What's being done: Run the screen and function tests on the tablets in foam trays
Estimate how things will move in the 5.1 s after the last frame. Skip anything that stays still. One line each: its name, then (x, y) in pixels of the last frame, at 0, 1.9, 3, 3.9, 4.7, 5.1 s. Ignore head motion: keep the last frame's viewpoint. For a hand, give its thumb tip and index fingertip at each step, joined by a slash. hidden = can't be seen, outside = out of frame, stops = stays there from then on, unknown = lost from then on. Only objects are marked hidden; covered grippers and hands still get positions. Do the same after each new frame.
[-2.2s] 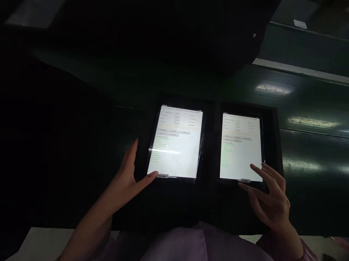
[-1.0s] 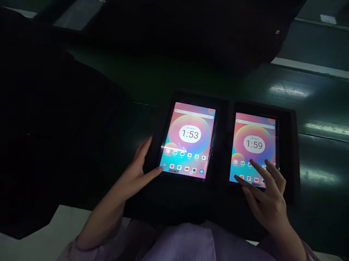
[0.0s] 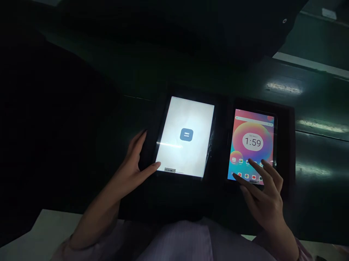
left hand: (159, 158)/(146, 129) (141, 128)/(141, 126) (141, 127)/(144, 121) (152, 128)/(154, 116) (161, 135)/(156, 116) (165, 135)/(156, 115)
right hand: (241, 182)/(233, 176) (269, 148)/(259, 143) (277, 145)/(264, 143) (209, 146)/(201, 138) (210, 138)/(200, 130) (187, 149)/(178, 143)

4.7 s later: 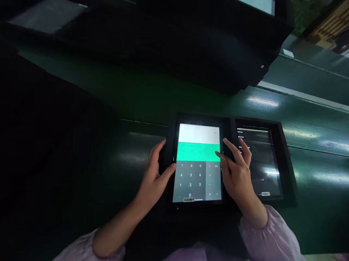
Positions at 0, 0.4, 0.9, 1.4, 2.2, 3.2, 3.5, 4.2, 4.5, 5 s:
left hand: (174, 160)/(166, 141) (178, 159)/(166, 139) (171, 158)/(166, 140) (171, 160)/(163, 141) (174, 138)/(164, 124) (171, 136)/(163, 121) (170, 139)/(165, 122) (175, 133)/(165, 121) (176, 131)/(167, 120) (171, 132)/(163, 120)
right hand: (222, 160)/(211, 152) (202, 173)/(192, 167) (216, 162)/(208, 154) (213, 161)/(205, 154) (264, 155)/(254, 147) (245, 166)/(234, 160) (261, 161)/(249, 159) (268, 160)/(263, 152) (260, 154)/(255, 144) (263, 151)/(256, 142)

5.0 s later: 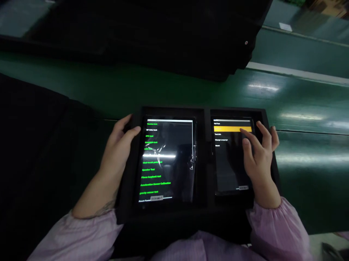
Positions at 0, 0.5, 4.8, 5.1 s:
black foam tray with two tablets: (206, 159) (206, 160) (325, 162) (325, 162)
black foam tray with two tablets: hidden hidden (118, 156) (203, 168)
left hand: (140, 127)/(134, 115) (143, 140)/(132, 121) unknown
right hand: (244, 140)/(239, 131) (236, 146)/(227, 142) (285, 145)/(247, 133) (257, 170)/(254, 149)

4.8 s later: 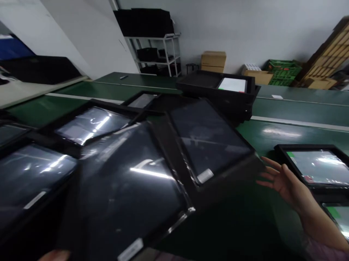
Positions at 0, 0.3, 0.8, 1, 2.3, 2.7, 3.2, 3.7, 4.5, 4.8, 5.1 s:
black foam tray with two tablets: (172, 165) (226, 186) (226, 181) (225, 181) (227, 178) (227, 178) (229, 172) (229, 169) stops
right hand: (279, 160)/(257, 157) (270, 185)/(269, 175) (265, 179)/(270, 170) (262, 166)/(267, 158) (233, 183)/(238, 160) (240, 186)/(238, 167) (265, 179)/(271, 173) (266, 193)/(265, 180) (262, 202)/(280, 177) (262, 191)/(285, 177) (271, 191)/(283, 177)

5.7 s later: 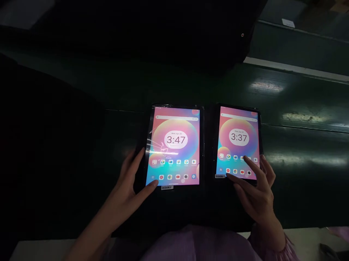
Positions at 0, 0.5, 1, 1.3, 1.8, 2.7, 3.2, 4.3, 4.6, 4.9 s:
left hand: (156, 174)/(141, 147) (153, 175)/(144, 150) (150, 174)/(145, 150) (149, 174)/(143, 151) (130, 142)/(132, 137) (127, 136)/(121, 134) (127, 136)/(124, 135) (142, 138)/(145, 127) (139, 139)/(145, 128) (144, 142)/(146, 127)
right hand: (236, 181)/(225, 175) (241, 178)/(231, 170) (234, 179)/(222, 173) (233, 178)/(222, 174) (258, 145)/(250, 142) (247, 148)/(238, 144) (251, 144)/(241, 140) (204, 146)/(195, 139) (195, 143)/(188, 137) (194, 145)/(185, 139)

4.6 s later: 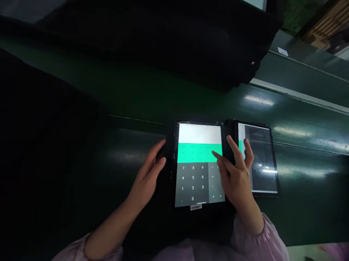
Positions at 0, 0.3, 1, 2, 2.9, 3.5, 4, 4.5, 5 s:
black foam tray with two tablets: (230, 162) (230, 162) (230, 162) (235, 164) (237, 171) (235, 169) stops
left hand: (164, 156)/(164, 141) (170, 159)/(167, 140) (180, 163)/(172, 143) (183, 159)/(179, 145) (192, 140)/(183, 125) (188, 139)/(186, 127) (188, 142)/(187, 127) (187, 146)/(185, 127) (189, 136)/(185, 119)
right hand: (220, 161)/(211, 153) (218, 162)/(209, 155) (225, 162)/(216, 156) (292, 158)/(279, 155) (302, 170)/(309, 156) (281, 180)/(270, 177) (258, 185)/(248, 180) (283, 178)/(277, 175) (292, 171)/(298, 167)

